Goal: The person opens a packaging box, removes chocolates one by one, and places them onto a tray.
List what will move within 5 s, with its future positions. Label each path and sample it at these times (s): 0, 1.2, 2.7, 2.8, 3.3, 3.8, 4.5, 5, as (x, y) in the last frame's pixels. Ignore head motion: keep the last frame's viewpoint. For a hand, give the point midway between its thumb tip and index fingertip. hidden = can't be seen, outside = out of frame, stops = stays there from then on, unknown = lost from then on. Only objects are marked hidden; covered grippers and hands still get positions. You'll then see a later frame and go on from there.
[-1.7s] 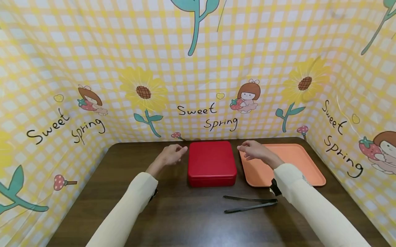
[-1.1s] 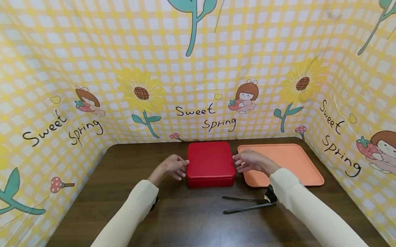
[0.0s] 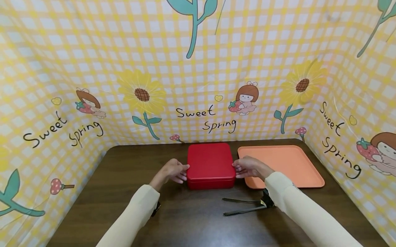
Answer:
red square box lid: (211, 161) (211, 161) (211, 159) (211, 159) (212, 154) (213, 150) (212, 153) (211, 148)
left hand: (182, 169) (183, 169) (182, 166) (182, 165) (182, 162) (183, 158) (182, 152) (181, 146)
right hand: (226, 166) (226, 165) (224, 161) (225, 161) (225, 156) (225, 149) (224, 151) (226, 141)

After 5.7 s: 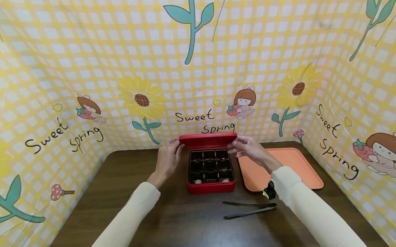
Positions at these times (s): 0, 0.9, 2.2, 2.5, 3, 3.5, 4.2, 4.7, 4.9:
red square box lid: (208, 141) (208, 151) (193, 152) (184, 152) (175, 153) (162, 157) (157, 169) (156, 172) (157, 173)
left hand: (177, 146) (181, 149) (166, 149) (158, 150) (148, 152) (136, 157) (131, 166) (131, 170) (131, 171)
right hand: (223, 141) (224, 147) (224, 167) (227, 181) (233, 193) (239, 206) (244, 209) stops

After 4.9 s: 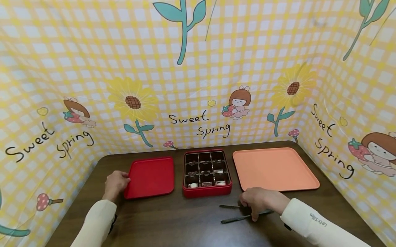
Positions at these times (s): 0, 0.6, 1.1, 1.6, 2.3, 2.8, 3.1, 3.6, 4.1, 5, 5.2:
dark metal tongs: (247, 213) (245, 206) (229, 179) (229, 160) (229, 152) (228, 151) (228, 151) (228, 151) (225, 152) stops
left hand: (124, 176) (127, 167) (160, 160) (176, 166) (179, 167) stops
right hand: (243, 212) (241, 205) (230, 183) (223, 161) (223, 153) (224, 154) (223, 153) (226, 154) (221, 152) (220, 155) (220, 155)

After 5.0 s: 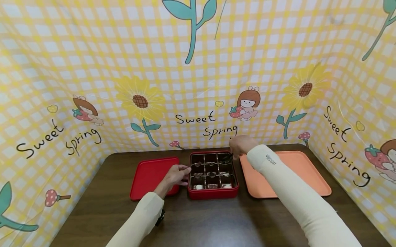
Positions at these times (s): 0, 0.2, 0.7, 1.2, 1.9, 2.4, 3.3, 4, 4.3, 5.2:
dark metal tongs: (231, 155) (231, 155) (231, 155) (231, 156) (231, 156) (233, 154) (250, 146) (262, 153) stops
oval dark chocolate: hidden hidden hidden hidden (224, 163) (224, 161) (240, 154) (253, 160) stops
right hand: (226, 157) (226, 157) (226, 157) (226, 157) (227, 157) (233, 151) (250, 144) (261, 152) (261, 154) (261, 151)

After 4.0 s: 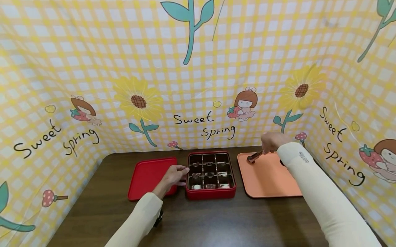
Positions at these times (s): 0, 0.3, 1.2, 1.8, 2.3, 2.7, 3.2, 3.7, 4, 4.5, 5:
dark metal tongs: (259, 153) (260, 155) (260, 152) (248, 143) (236, 145) (226, 150) (222, 152) (220, 154) (218, 155) stops
right hand: (258, 152) (258, 154) (258, 151) (243, 145) (232, 147) (223, 152) (217, 152) (216, 154) (215, 154) (213, 155) (212, 157)

